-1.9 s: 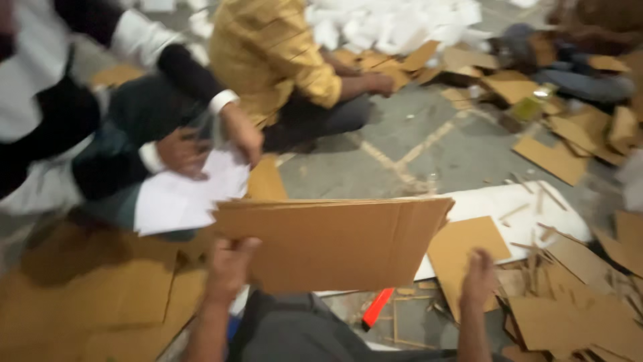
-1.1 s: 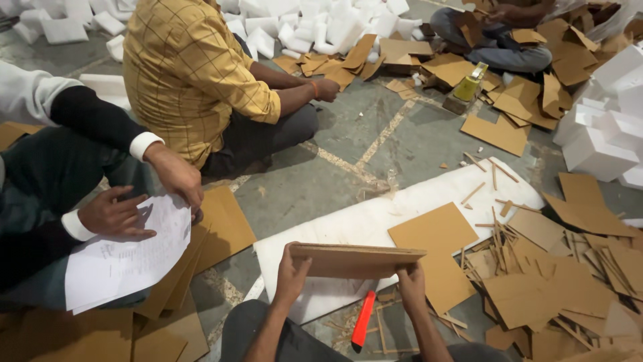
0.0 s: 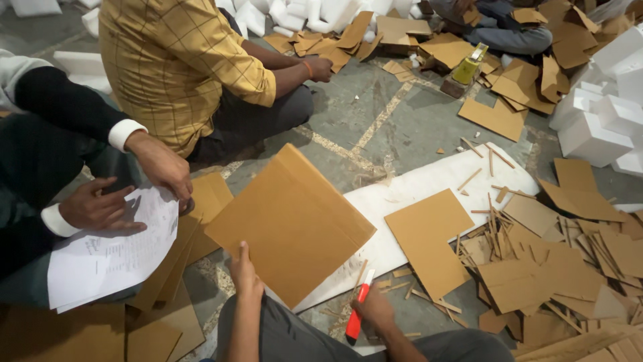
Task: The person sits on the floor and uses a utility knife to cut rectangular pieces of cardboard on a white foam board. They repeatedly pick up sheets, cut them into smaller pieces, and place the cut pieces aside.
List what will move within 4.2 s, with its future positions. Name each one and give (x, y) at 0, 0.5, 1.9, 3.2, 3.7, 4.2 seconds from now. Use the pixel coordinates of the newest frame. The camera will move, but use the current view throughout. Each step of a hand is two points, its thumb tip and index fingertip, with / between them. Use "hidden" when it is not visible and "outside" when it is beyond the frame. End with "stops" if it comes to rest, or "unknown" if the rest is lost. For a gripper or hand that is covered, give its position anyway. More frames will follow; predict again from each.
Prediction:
stack of brown cardboard sheets: (289, 225) (283, 241) (302, 221) (314, 203) (334, 213) (354, 221)
L-shaped notched cardboard piece: (429, 237) (429, 237) (474, 205) (312, 230) (325, 232) (354, 229)
red utility knife: (358, 310) (375, 308) stops
left hand: (242, 244)/(243, 237) (237, 260)/(244, 253) (276, 201)/(266, 192) (385, 231)/(382, 230) (405, 232)/(404, 233) (351, 200)/(349, 187)
right hand: (353, 302)/(369, 291) (375, 279)/(382, 278) (509, 266)/(515, 255) (388, 250)/(392, 239) (400, 257)/(398, 245) (397, 249)/(399, 242)

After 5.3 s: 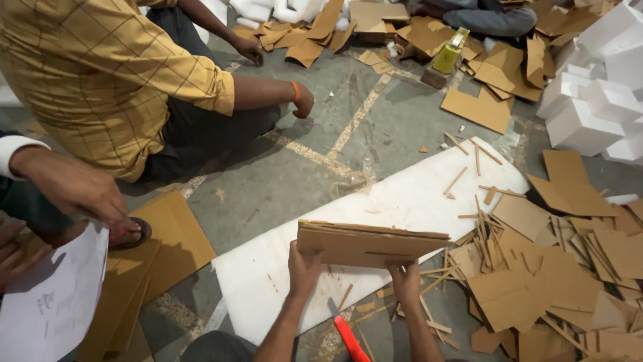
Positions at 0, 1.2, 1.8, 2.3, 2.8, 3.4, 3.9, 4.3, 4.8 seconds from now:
stack of brown cardboard sheets: (370, 245) (340, 224) (407, 214) (422, 241) (339, 252) (290, 278) (288, 277) (295, 273) (305, 262)
long white foam board: (377, 219) (377, 219) (377, 219) (415, 246) (408, 254) stops
left hand: (320, 253)/(308, 242) (298, 239)/(292, 235) (304, 280)/(282, 272) (300, 298)/(278, 283) (300, 342)/(304, 318) (252, 278)/(227, 244) (253, 266)/(241, 236) (266, 289)/(257, 284) (251, 290)/(253, 274)
right hand: (387, 260)/(400, 248) (392, 259)/(398, 250) (422, 278)/(422, 274) (433, 301)/(439, 292) (361, 307)/(365, 301) (314, 324)/(322, 329) (312, 324)/(319, 327) (315, 318)/(319, 325) (329, 306)/(327, 302)

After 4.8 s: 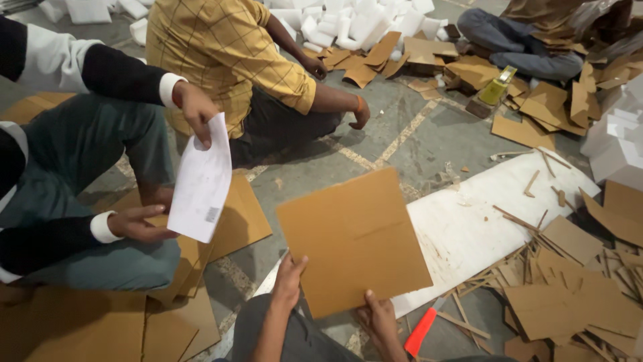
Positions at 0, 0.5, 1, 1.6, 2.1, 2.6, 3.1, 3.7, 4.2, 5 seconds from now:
stack of brown cardboard sheets: (354, 242) (343, 249) (348, 276) (344, 274) (341, 272) (339, 275) (347, 273) (366, 261) (371, 271) (339, 275)
left hand: (306, 256)/(308, 245) (286, 248)/(287, 229) (302, 241)/(307, 227) (304, 245)/(309, 231) (300, 244)/(304, 232) (302, 243)/(306, 230) (307, 242)/(309, 229) (321, 240)/(315, 246) (326, 251)/(329, 256) (295, 252)/(296, 236)
right hand: (370, 286)/(367, 284) (375, 285)/(379, 274) (360, 318)/(373, 302) (352, 316)/(363, 303) (347, 313)/(350, 310) (353, 320)/(363, 305) (351, 318)/(356, 309) (414, 288)/(407, 285) (419, 293)/(410, 294) (360, 321)/(361, 318)

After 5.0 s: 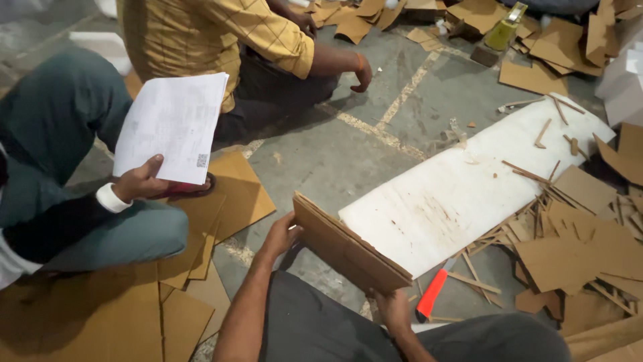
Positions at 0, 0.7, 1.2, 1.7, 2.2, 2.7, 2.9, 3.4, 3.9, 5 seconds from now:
stack of brown cardboard sheets: (347, 246) (338, 247) (336, 247) (349, 247) (380, 222) (430, 222) (461, 212) (473, 205) (426, 219) (356, 239)
long white foam board: (472, 186) (472, 186) (472, 186) (472, 186) (472, 186) (472, 186) (472, 186) (451, 194) (427, 204) (421, 202)
left hand: (301, 227)/(301, 211) (301, 230)/(304, 212) (300, 229)/(304, 215) (301, 227)/(304, 211) (328, 208)/(326, 199) (379, 190)/(381, 196) (380, 194)/(377, 191) (390, 250)/(390, 229) (336, 270)/(342, 252) (315, 251)/(310, 247)
right hand: (371, 289)/(372, 286) (384, 274)/(381, 255) (381, 277)/(376, 257) (377, 290)/(378, 279) (412, 264)/(416, 254) (469, 259)/(465, 254) (491, 256)/(490, 248) (499, 253)/(500, 245) (461, 253)/(457, 247) (396, 240)/(399, 235)

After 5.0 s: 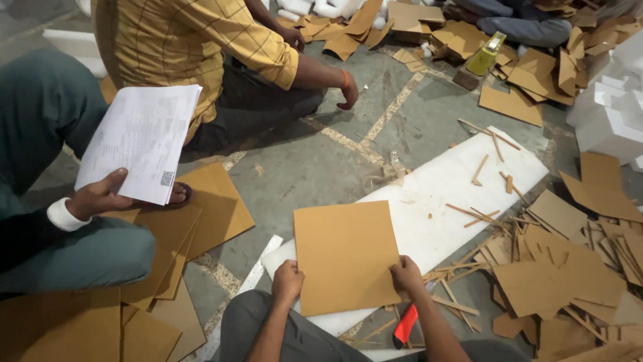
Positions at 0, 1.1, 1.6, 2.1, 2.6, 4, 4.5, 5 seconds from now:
red utility knife: (406, 324) (406, 324) (401, 328) (420, 310) (391, 273) (357, 228) (344, 213) (342, 215)
left hand: (303, 270)/(299, 265) (334, 278)/(333, 251) (345, 291)/(337, 243) (350, 295)/(341, 247) (348, 296)/(340, 247) (341, 280)/(341, 240) (340, 262)/(342, 239) (333, 265)/(340, 235)
right hand: (388, 260)/(391, 254) (389, 262)/(396, 255) (412, 276)/(422, 272) (402, 317)/(424, 311) (385, 273)/(391, 268) (357, 259)/(361, 235) (349, 245)/(352, 222) (355, 248)/(352, 224)

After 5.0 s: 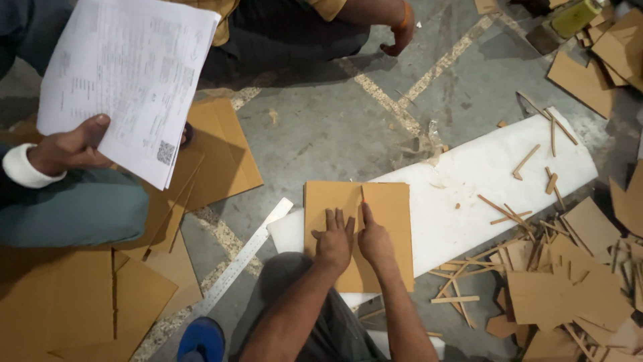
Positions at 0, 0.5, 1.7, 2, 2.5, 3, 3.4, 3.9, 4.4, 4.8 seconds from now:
red utility knife: (364, 204) (364, 222) (363, 203) (364, 201) (364, 205) (364, 245) (372, 250) (363, 203) (361, 197) (363, 232)
left hand: (338, 244)/(351, 213) (335, 245)/(350, 213) (342, 243)/(350, 217) (341, 244)/(350, 218) (342, 241)/(350, 213) (342, 239)/(349, 215) (341, 267)/(350, 217) (341, 265)/(350, 216) (344, 262)/(351, 215) (342, 237)/(350, 214)
right hand: (365, 231)/(368, 203) (368, 251)/(368, 223) (362, 224)/(368, 202) (363, 218)/(367, 196) (370, 225)/(366, 205) (374, 270)/(368, 245) (373, 273)/(374, 246) (362, 222)/(367, 203) (365, 208)/(362, 197) (372, 253)/(365, 232)

